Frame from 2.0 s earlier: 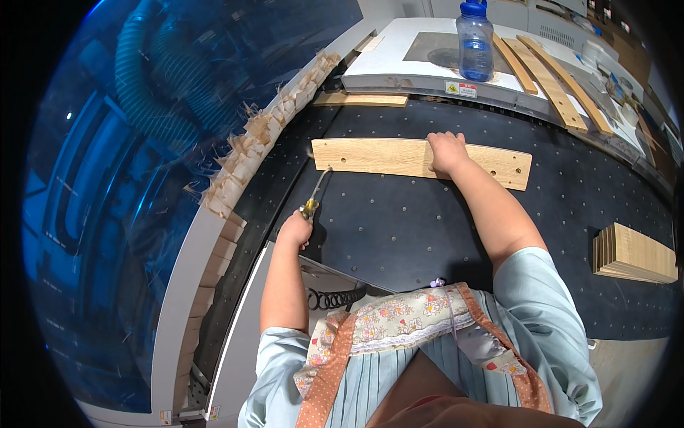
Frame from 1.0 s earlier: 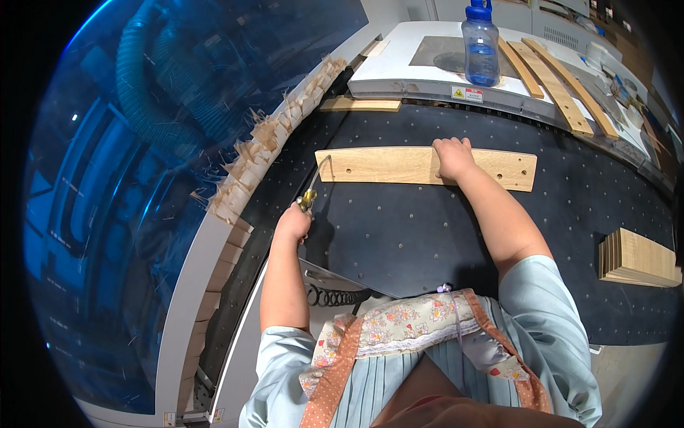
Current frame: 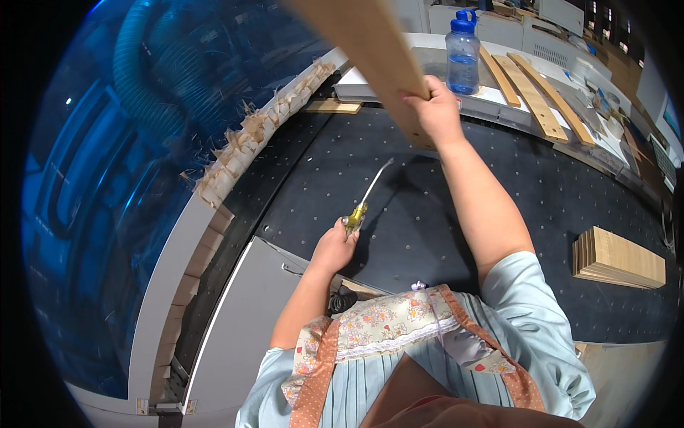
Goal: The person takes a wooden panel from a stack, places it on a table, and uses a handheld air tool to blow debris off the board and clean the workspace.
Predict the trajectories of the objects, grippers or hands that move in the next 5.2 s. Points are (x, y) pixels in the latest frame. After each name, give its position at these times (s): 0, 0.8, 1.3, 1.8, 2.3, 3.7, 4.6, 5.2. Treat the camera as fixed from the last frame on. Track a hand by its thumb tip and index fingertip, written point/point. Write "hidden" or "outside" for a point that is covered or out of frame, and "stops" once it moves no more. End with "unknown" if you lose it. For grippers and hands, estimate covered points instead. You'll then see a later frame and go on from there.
drilled wooden panel: (383, 62) (475, 154) stops
yellow air blow gun: (356, 216) (359, 210) (359, 204) (357, 202) (344, 212) (343, 196) (348, 217) (346, 207)
left hand: (353, 234)/(346, 225) (356, 225)/(345, 218) (353, 220)/(343, 214) (354, 219)/(341, 215) (342, 230)/(329, 224) (341, 211)/(327, 209) (345, 232)/(332, 228) (342, 221)/(330, 216)
right hand: (400, 98)/(408, 86) (453, 161)/(459, 150) stops

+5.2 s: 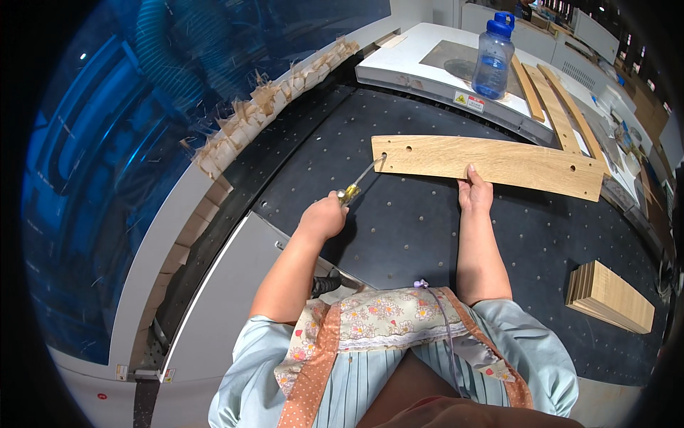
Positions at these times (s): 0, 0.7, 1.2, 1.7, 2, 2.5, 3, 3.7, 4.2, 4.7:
drilled wooden panel: (488, 160) (489, 161) (490, 160) (518, 151) (566, 97) (564, 96) (516, 92) (516, 84) (493, 76) (548, 96)
yellow air blow gun: (349, 194) (349, 195) (356, 203) (330, 221) (345, 245) (262, 189) (243, 204) (249, 213) stops
left hand: (344, 208)/(332, 201) (344, 210)/(332, 203) (349, 220)/(337, 213) (329, 236)/(316, 226) (334, 257)/(327, 243) (272, 203)/(264, 194) (255, 205)/(248, 204) (265, 220)/(256, 217) (306, 223)/(290, 205) (352, 228)/(343, 203)
right hand: (469, 165)/(475, 157) (469, 165)/(476, 156) (468, 165)/(475, 157) (490, 155)/(497, 148) (544, 114)/(552, 109) (546, 126)/(554, 118) (508, 111)/(515, 101) (493, 144)/(498, 133) (469, 152)/(475, 144) (483, 163)/(495, 152)

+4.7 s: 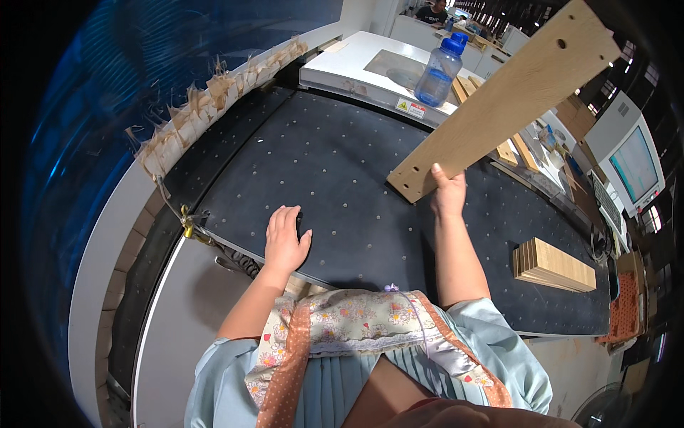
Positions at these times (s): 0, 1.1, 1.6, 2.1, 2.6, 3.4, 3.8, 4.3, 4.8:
drilled wooden panel: (495, 107) hidden outside outside outside hidden hidden hidden hidden
yellow air blow gun: (190, 227) (190, 227) (190, 227) (190, 227) (190, 227) (190, 227) (210, 209) (253, 225) (201, 221)
left hand: (305, 234)/(294, 208) (455, 330)/(483, 330) (455, 325)/(479, 322) (456, 327)/(481, 323) (451, 327)/(472, 317) (178, 244)/(164, 238) (217, 217)/(213, 203) (249, 237)/(237, 234) (206, 230)/(197, 231)
right hand: (433, 163)/(442, 153) outside outside outside (491, 398)/(507, 397) (517, 296)/(528, 295) (512, 293)/(520, 291) (506, 292)/(513, 287) (507, 291)/(513, 285)

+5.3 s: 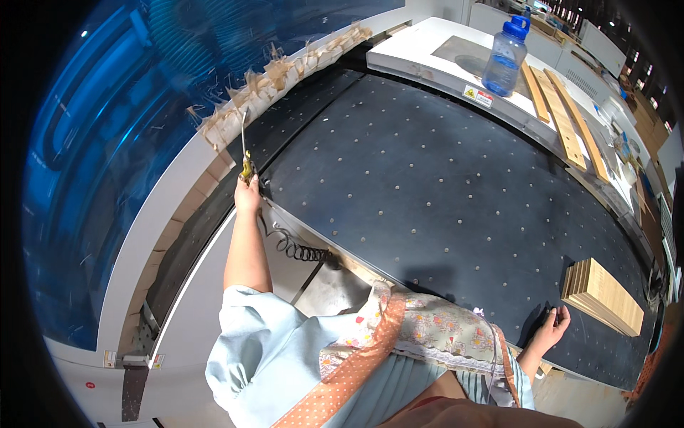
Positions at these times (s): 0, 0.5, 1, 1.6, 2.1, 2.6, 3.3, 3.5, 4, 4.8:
yellow air blow gun: (248, 169) (247, 175) (251, 190) stops
plain wooden panel: (617, 295) (617, 295) (612, 298) (561, 278) (521, 263) (459, 229) (445, 209) (443, 208) (446, 212) (449, 215)
left hand: (256, 176)/(251, 173) (261, 183)/(256, 186) (286, 200)/(273, 187) (491, 238)/(493, 242) (392, 206)/(401, 204) (332, 213)/(317, 191) (360, 240)/(366, 225) (359, 240)/(365, 225) (354, 238)/(361, 224) (352, 238)/(357, 221)
right hand: (555, 310)/(561, 306) (558, 310)/(568, 305) (564, 292)/(590, 289) (547, 294)/(559, 273) (549, 291)/(554, 280) (482, 237)/(481, 223) (488, 228)/(491, 204) (488, 227)/(491, 202) (484, 226)/(487, 202) (483, 226)/(485, 204)

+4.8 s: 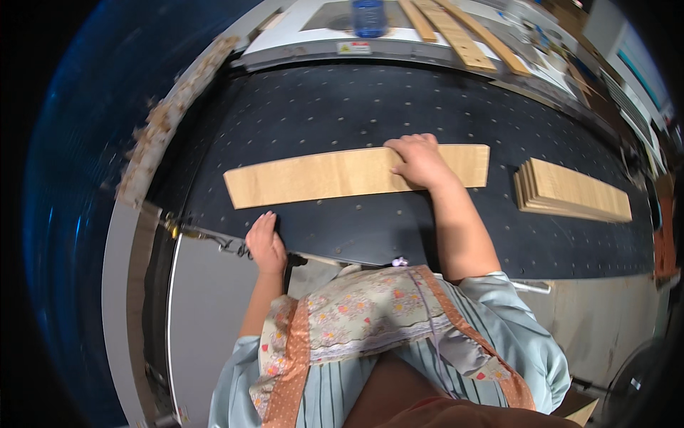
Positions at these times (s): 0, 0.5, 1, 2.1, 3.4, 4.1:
plain wooden panel: (359, 172) (355, 170) (352, 170) (356, 172) (345, 180) hidden
left hand: (274, 232)/(272, 215) (278, 233)/(275, 213) (279, 232)/(276, 213) (275, 233)/(274, 217) (299, 228)/(294, 210) (295, 229)/(294, 217)
right hand: (395, 168)/(389, 146) (401, 168)/(394, 145) (401, 168)/(394, 144) (394, 171)/(388, 147) (373, 208)/(369, 167) unknown

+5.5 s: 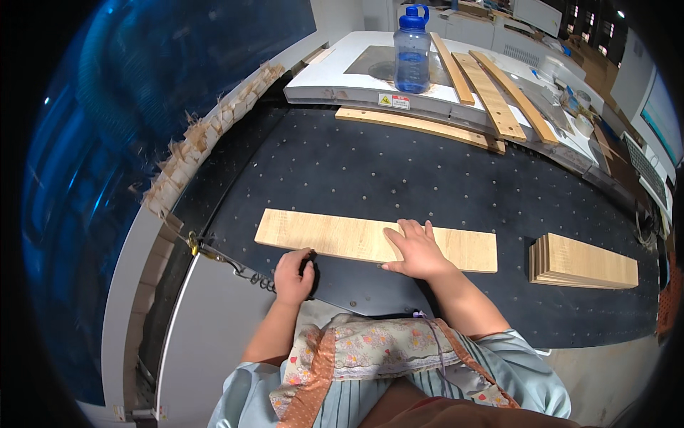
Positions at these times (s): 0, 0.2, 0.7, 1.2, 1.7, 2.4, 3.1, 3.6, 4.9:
plain wooden panel: (374, 241) (376, 234) (441, 188) (447, 194) (371, 163) (364, 150) (348, 120) (342, 116) (348, 109)
drilled wooden panel: (422, 125) (422, 125) (408, 123) (392, 142) (336, 224) (359, 234) stops
left hand: (309, 263)/(309, 250) (329, 243)/(332, 227) (368, 139)/(363, 122) (346, 154)/(341, 145) (281, 248)/(273, 223) (375, 173)/(376, 155) (349, 126)/(345, 124) (349, 117)/(344, 116) (343, 138)/(349, 130)
right hand: (386, 266)/(388, 227) (393, 263)/(394, 222) (455, 264)/(489, 230) (462, 265)/(493, 229) (384, 181)/(390, 153) (480, 306)/(496, 293) (478, 324)/(491, 317) (474, 323)/(487, 315) (470, 317)/(482, 306)

